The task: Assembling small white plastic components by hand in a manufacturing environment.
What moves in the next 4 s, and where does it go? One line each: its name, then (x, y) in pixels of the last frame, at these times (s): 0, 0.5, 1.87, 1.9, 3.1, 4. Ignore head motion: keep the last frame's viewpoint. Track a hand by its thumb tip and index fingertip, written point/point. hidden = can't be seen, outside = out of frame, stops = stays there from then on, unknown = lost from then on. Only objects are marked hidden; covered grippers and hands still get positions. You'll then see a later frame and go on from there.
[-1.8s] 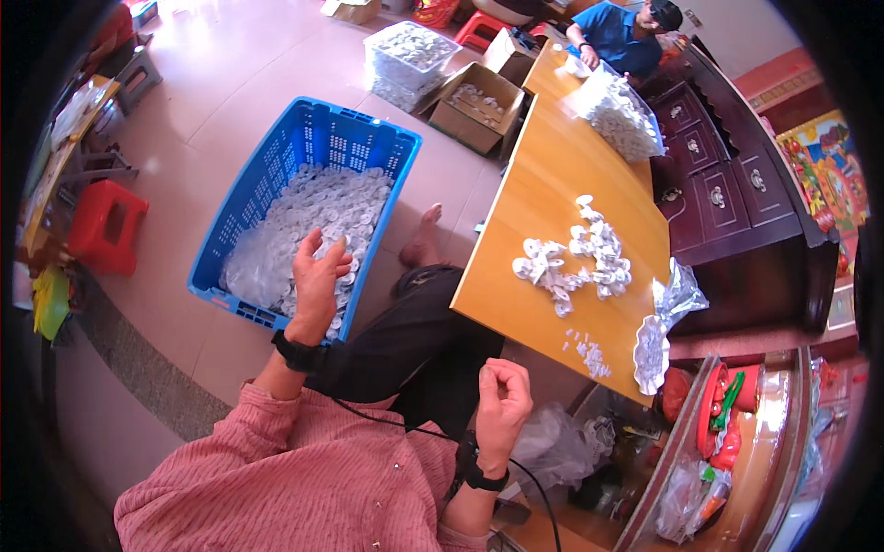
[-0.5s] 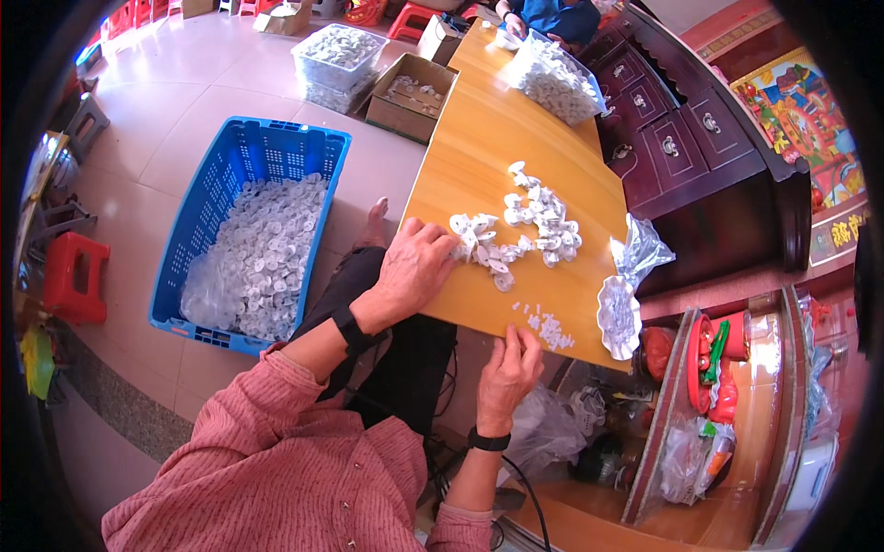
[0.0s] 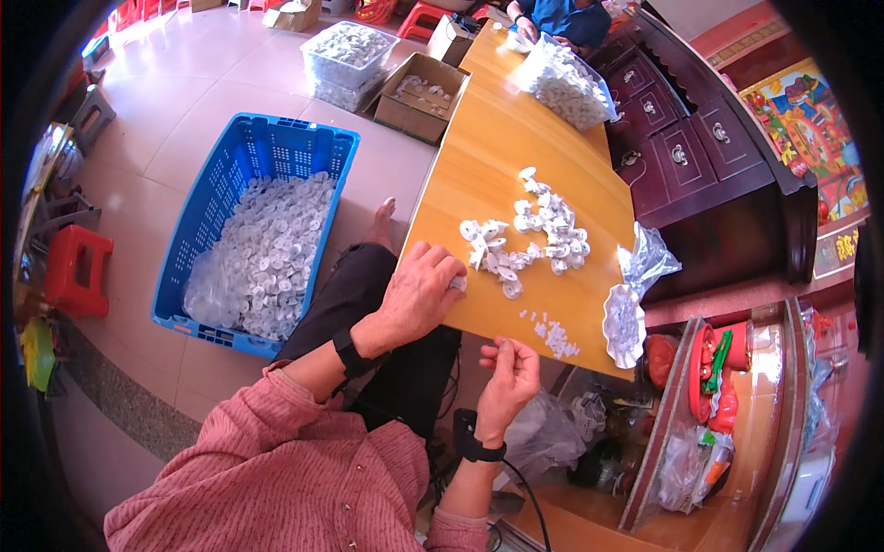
white round plastic component: (459, 283) (456, 289) (459, 341) (459, 340) (456, 328) (454, 338)
left hand: (458, 292)/(457, 275) (452, 296)/(454, 279) (459, 340)/(476, 334) (459, 340)/(476, 334) (439, 318)/(463, 316) (441, 333)/(461, 320)
right hand: (509, 344)/(505, 342) (502, 333)/(498, 331) (487, 334)/(488, 330) (487, 334)/(488, 331) (476, 346)/(481, 345) (471, 349)/(475, 351)

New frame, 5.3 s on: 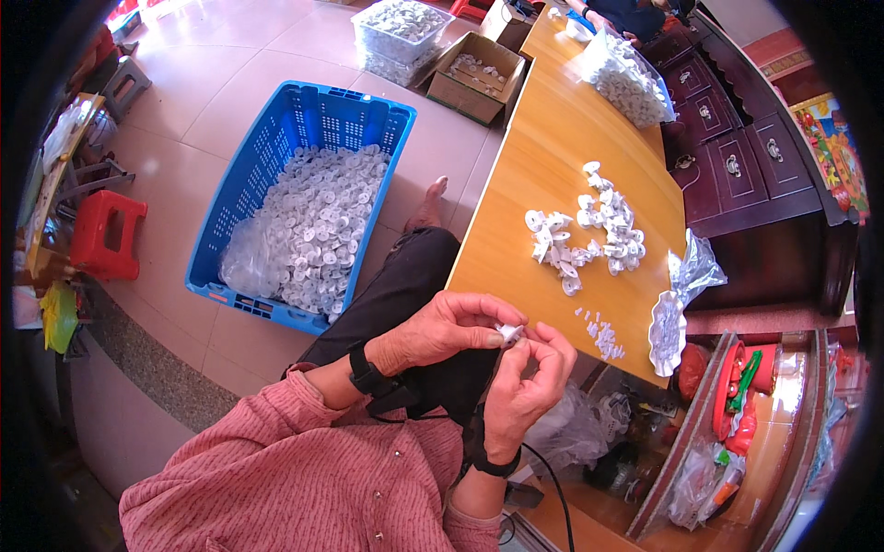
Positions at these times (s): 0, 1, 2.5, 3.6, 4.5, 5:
white round plastic component: (508, 333) (509, 330) (497, 329) (494, 324) (419, 238) (342, 231)
left hand: (496, 336)/(517, 318) (494, 336)/(513, 317) (492, 341)/(509, 321) (491, 335)/(507, 318) (402, 228)/(422, 222) (335, 222)/(337, 225)
right hand: (524, 344)/(529, 347) (521, 343)/(526, 346) (512, 337)/(515, 344) (505, 330)/(504, 335) (493, 334)/(493, 330) (444, 368)/(444, 364)

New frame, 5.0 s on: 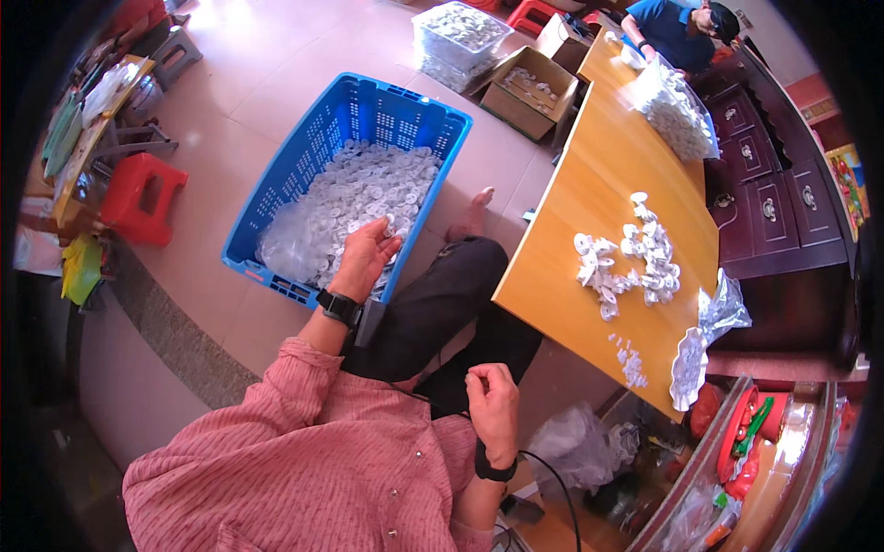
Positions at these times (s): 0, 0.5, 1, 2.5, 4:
white round plastic component: (609, 310) (609, 310) (609, 310) (618, 311) (588, 306)
left hand: (384, 218)/(385, 221) (367, 227)/(367, 229) (394, 226)/(394, 221) (482, 279)/(490, 270) (578, 318)/(585, 296)
right hand: (475, 375)/(475, 372) (485, 427)/(482, 408) outside (606, 321)/(617, 306) (576, 364)/(594, 352)

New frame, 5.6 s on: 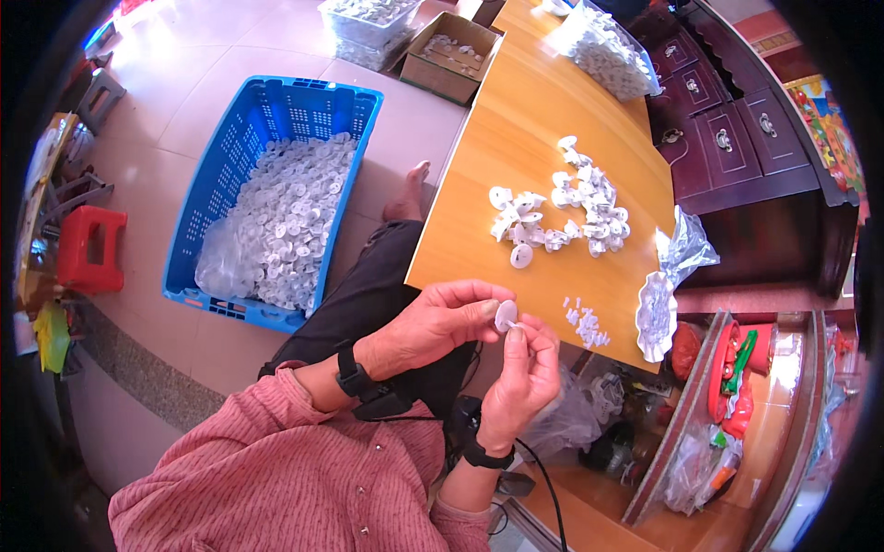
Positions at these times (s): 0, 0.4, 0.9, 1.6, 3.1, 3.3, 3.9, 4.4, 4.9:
white round plastic component: (506, 316) (504, 321) (504, 326) (500, 329) (417, 273) (377, 239) (306, 217) hidden hidden
left hand: (488, 303)/(510, 297) (485, 309)/(508, 301) (489, 315)/(510, 306) (493, 318)/(509, 314) (405, 258)/(423, 257) (359, 228)/(378, 225) (296, 214)/(303, 212) (286, 215)/(286, 212) (467, 258)/(473, 246)
right hand: (516, 333)/(515, 330) (514, 333)/(515, 336) (511, 333)/(515, 337) (509, 336)/(512, 339) (514, 337)/(516, 341) (533, 344)/(536, 348) (564, 341)/(570, 338) (559, 314)/(566, 303) (539, 326)/(545, 312)

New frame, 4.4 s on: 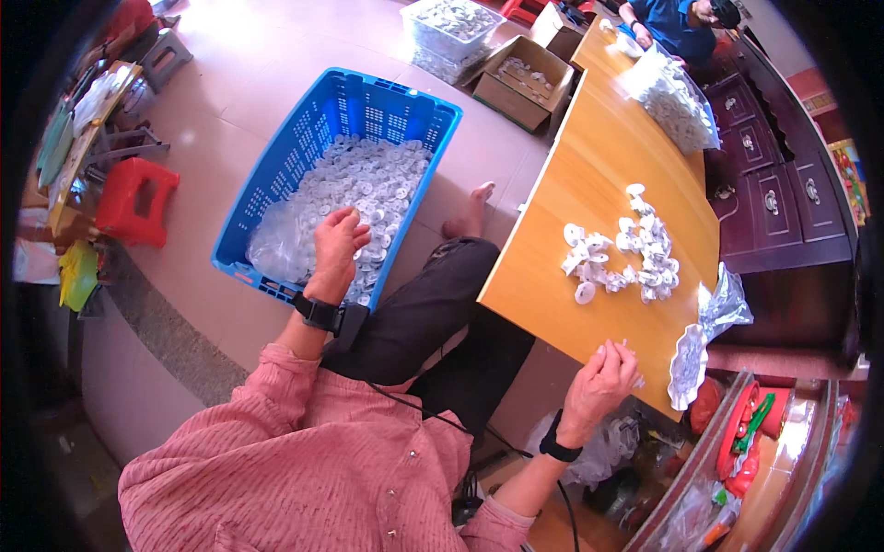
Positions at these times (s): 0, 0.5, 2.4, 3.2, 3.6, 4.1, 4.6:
white round plastic component: (584, 293) (584, 293) (576, 300) (564, 305) (560, 310) stops
left hand: (355, 211)/(354, 208) (538, 287)/(545, 276) (572, 304)/(561, 297) (562, 304)/(555, 293) (559, 310)/(558, 299) (551, 345)/(547, 342) (549, 345)/(543, 346)
right hand: (603, 351)/(610, 342) (584, 360)/(592, 348) (565, 361)/(570, 356) (564, 360)/(568, 359) (563, 358)/(563, 355) (554, 355)/(559, 355) (552, 354)/(564, 345)

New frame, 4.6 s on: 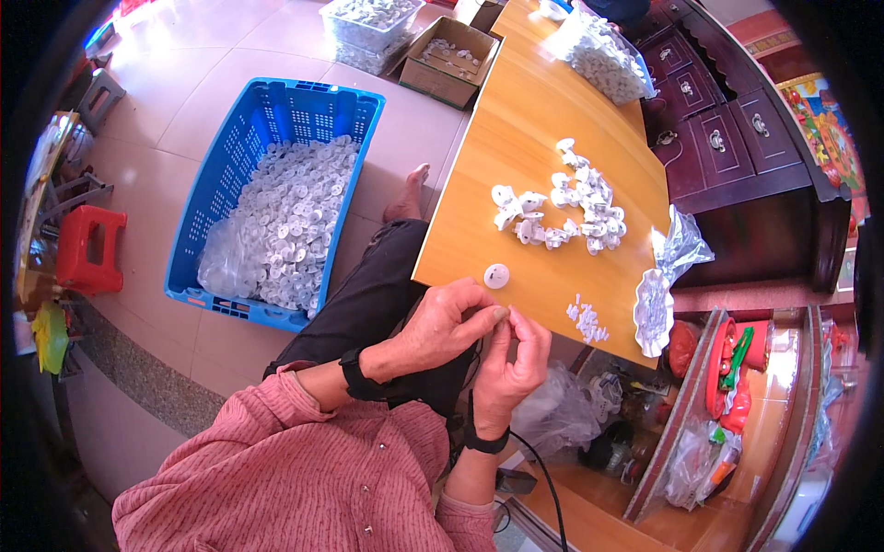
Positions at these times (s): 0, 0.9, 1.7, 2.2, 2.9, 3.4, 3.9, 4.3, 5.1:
white round plastic component: (496, 276) (496, 276) (496, 276) (504, 278) (506, 310) (500, 320) (500, 315) (496, 310) (493, 324)
left hand: (497, 312)/(492, 314) (491, 307)/(487, 304) (489, 298)/(491, 259) (498, 304)/(504, 255) (500, 318)/(519, 294) (491, 326)/(513, 303) (487, 314)/(504, 301) (481, 300)/(504, 301) (481, 306)/(499, 312)
right hand: (502, 321)/(512, 309) (509, 324)/(517, 309) (508, 326)/(513, 315) (512, 327)/(520, 315) (523, 337)/(527, 330) (513, 337)/(518, 330) (519, 337)/(522, 334) (518, 340)/(522, 336) (506, 333)/(509, 330)

